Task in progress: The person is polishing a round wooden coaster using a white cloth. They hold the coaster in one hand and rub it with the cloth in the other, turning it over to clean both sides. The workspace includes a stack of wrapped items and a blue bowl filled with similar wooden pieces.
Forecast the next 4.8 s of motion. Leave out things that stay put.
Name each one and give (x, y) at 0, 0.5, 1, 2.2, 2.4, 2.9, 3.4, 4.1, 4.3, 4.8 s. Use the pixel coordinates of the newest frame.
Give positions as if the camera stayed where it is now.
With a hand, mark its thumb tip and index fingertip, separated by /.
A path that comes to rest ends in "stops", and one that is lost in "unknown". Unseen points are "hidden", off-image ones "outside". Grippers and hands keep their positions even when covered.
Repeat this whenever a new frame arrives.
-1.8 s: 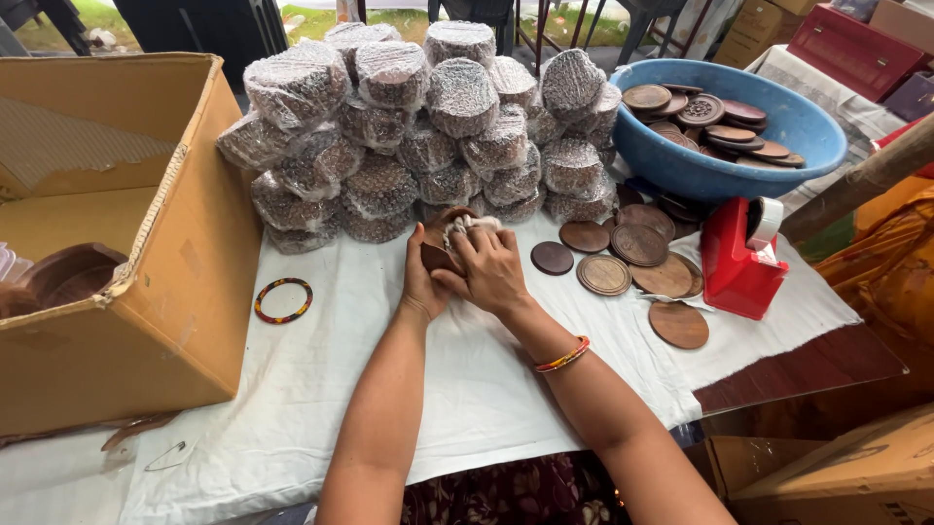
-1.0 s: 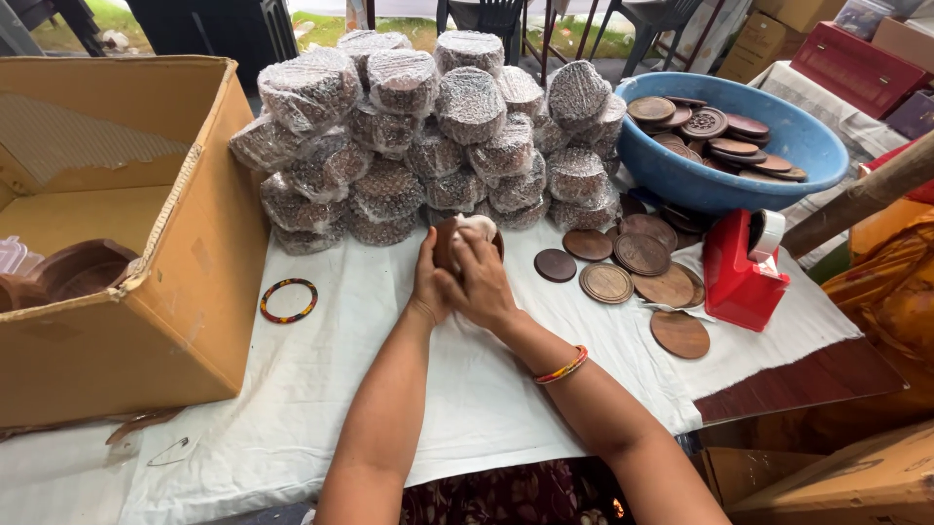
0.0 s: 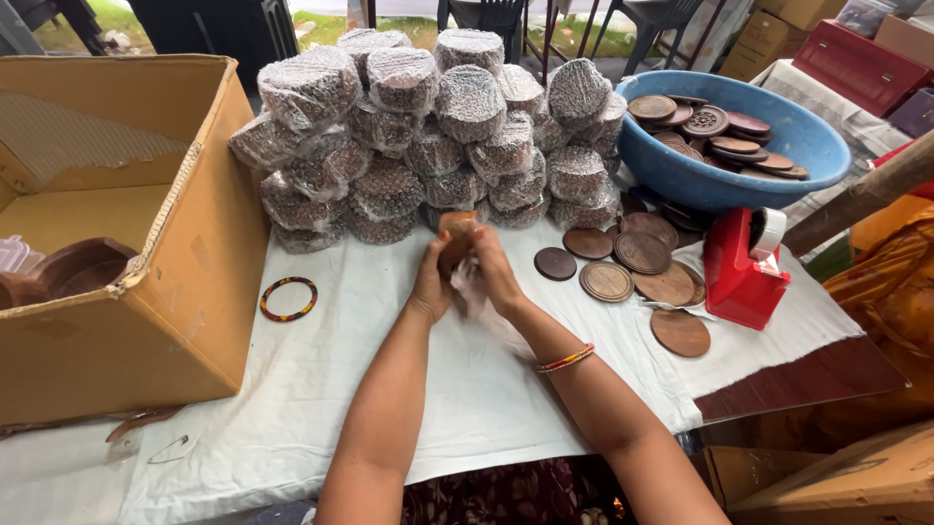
white cloth: (468, 279) (465, 258) (471, 257) (453, 261) (457, 255) (466, 265) (453, 261) (454, 252) (459, 267) (458, 258)
right hand: (483, 229)/(463, 230) (453, 270)/(457, 246) (478, 232)/(482, 219) (453, 277)/(446, 257) (454, 275)/(449, 256) (468, 245)/(476, 232) (448, 265)/(452, 251) (452, 258)/(452, 245) (463, 250)/(468, 242) (461, 256)/(454, 245)

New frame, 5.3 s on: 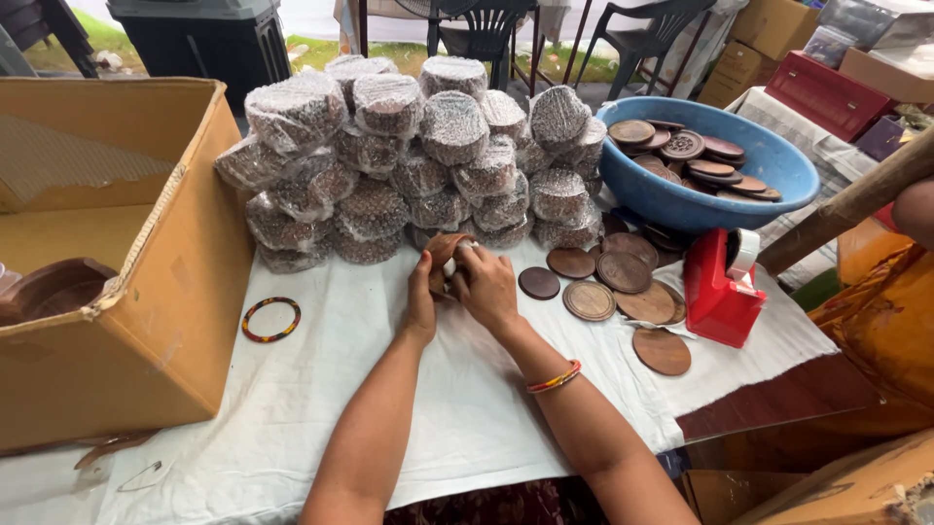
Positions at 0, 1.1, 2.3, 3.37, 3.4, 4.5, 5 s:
white cloth: (457, 262) (447, 264) (456, 252) (452, 256) (454, 255) (501, 242) (472, 257)
right hand: (457, 272)/(458, 254) (427, 307)/(439, 262) (427, 294)/(450, 262) (431, 294)/(446, 256) (432, 290)/(451, 250) (486, 246)/(495, 235) (434, 287)/(439, 242)

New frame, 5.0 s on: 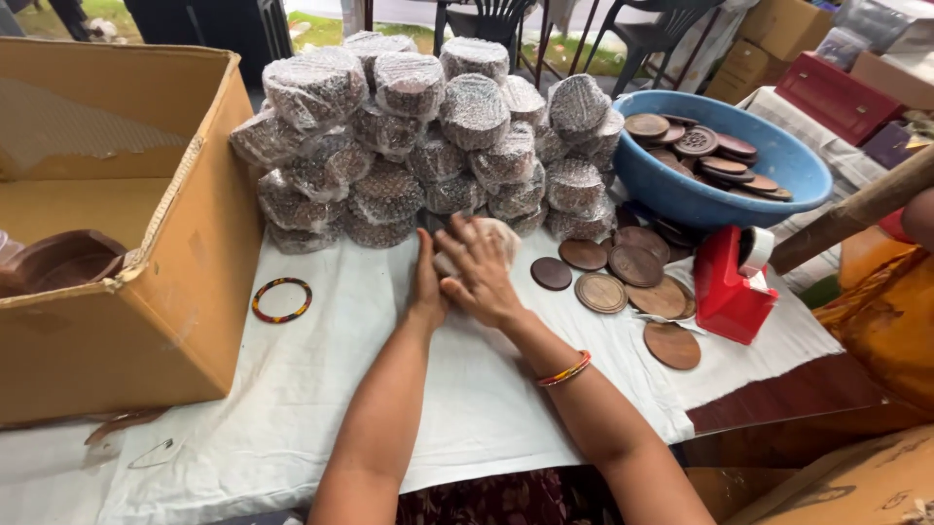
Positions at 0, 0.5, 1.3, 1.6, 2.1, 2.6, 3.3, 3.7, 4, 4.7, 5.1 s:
round wooden coaster holder: (458, 260) (461, 274) (449, 266) (455, 267) (461, 285) (448, 258) (465, 279) (475, 290) (474, 280) (456, 267) (447, 260)
white cloth: (482, 245) (473, 266) (466, 264) (483, 253) (502, 280) (467, 255) (484, 251) (484, 271) (490, 261) (468, 257) (478, 266)
left hand: (419, 230)/(460, 225) (420, 234)/(467, 229) (409, 233)/(455, 233) (442, 244)/(444, 235) (452, 263)/(442, 243) (420, 249)/(436, 237) (416, 240)/(475, 239) (439, 249)/(484, 253) (454, 251)/(465, 248) (402, 249)/(448, 244) (392, 250)/(440, 241)
right hand: (443, 273)/(450, 228) (446, 265)/(466, 217) (466, 249)/(485, 215) (452, 268)/(455, 224) (493, 348)/(472, 321) (440, 293)/(449, 245) (445, 296)/(445, 272) (482, 251)/(488, 245) (496, 256)/(498, 227) (456, 305)/(434, 284) (459, 301)/(446, 282)

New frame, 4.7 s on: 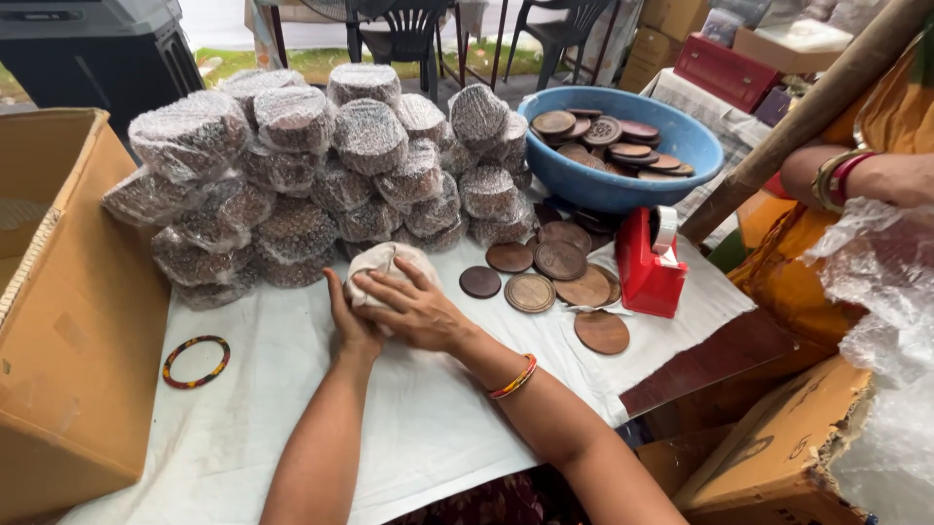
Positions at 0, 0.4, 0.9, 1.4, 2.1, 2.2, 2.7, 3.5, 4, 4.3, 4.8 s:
round wooden coaster holder: (382, 282) (372, 277) (364, 279) (374, 282) (365, 284) (371, 282) (374, 281) (369, 277) (406, 294) (398, 279) (384, 282)
white cloth: (387, 271) (399, 278) (377, 258) (387, 263) (369, 265) (377, 262) (387, 257) (389, 249) (425, 268) (406, 295) (389, 258)
left hand: (323, 274)/(373, 261) (311, 277)/(363, 259) (303, 278)/(352, 255) (316, 270)/(363, 253) (299, 275)/(357, 253) (307, 275)/(366, 256) (304, 277)/(362, 254) (296, 277)/(356, 247) (350, 257)/(401, 258) (366, 258)/(381, 255) (382, 268)/(376, 249)
right hand: (383, 322)/(355, 304) (387, 317)/(368, 301) (387, 300)/(370, 281) (399, 289)/(383, 253) (366, 321)/(348, 294) (370, 322)/(345, 306) (373, 316)/(362, 267) (375, 323)/(352, 291) (421, 253)/(414, 233) (397, 279)/(393, 266) (387, 291)/(385, 265)

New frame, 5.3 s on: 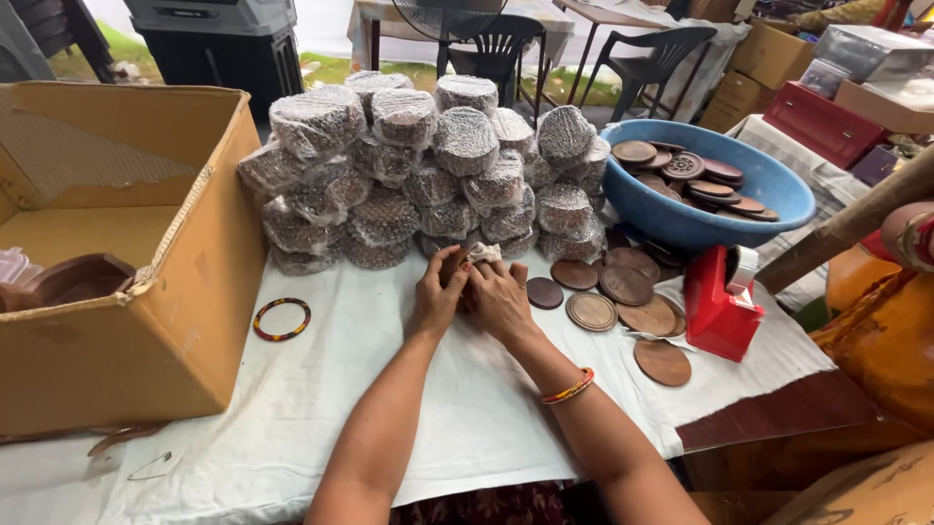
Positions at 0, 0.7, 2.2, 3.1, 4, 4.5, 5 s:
white cloth: (483, 255) (478, 271) (475, 263) (484, 274) (505, 272) (490, 263) (488, 284)
left hand: (465, 264)/(457, 250) (449, 260)/(459, 249) (461, 274)/(438, 252) (462, 269)/(454, 256) (481, 280)/(470, 257) (467, 272)/(464, 258) (471, 276)/(456, 255)
right hand: (470, 289)/(470, 271) (463, 308)/(449, 291) (468, 294)/(472, 271) (471, 299)/(467, 284) (473, 297)/(480, 283) (473, 294)/(475, 271) (468, 301)/(475, 288)

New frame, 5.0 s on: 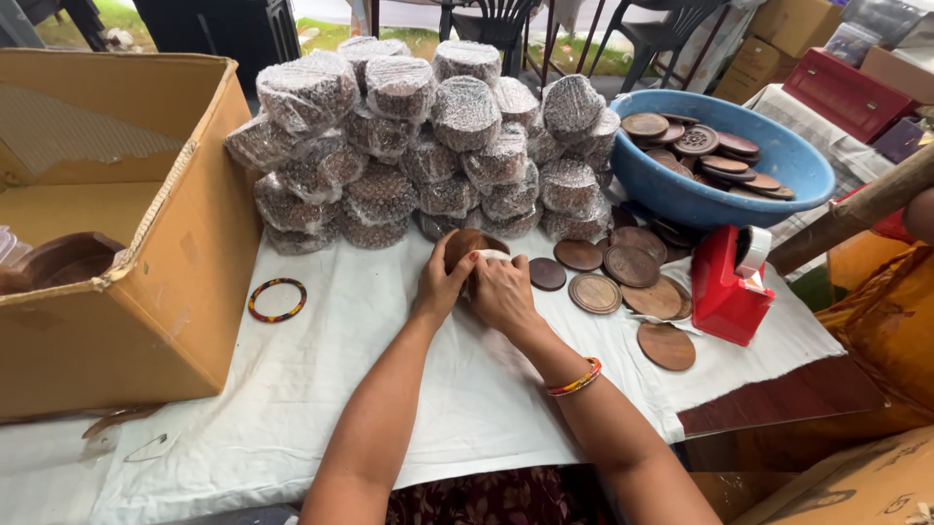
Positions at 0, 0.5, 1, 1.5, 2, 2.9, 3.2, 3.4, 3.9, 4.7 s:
white cloth: (490, 261) (472, 235) (477, 242) (476, 243) (477, 254) (480, 245) (476, 301) (482, 275) (470, 288) (484, 242)
right hand: (470, 278)/(477, 265) (469, 278)/(460, 248) (470, 273)/(473, 259) (474, 262)/(474, 238) (473, 293)/(464, 277) (475, 274)/(481, 251) (474, 288)/(476, 272) (492, 260)/(491, 247) (476, 301)/(467, 290) (486, 272)/(483, 254)

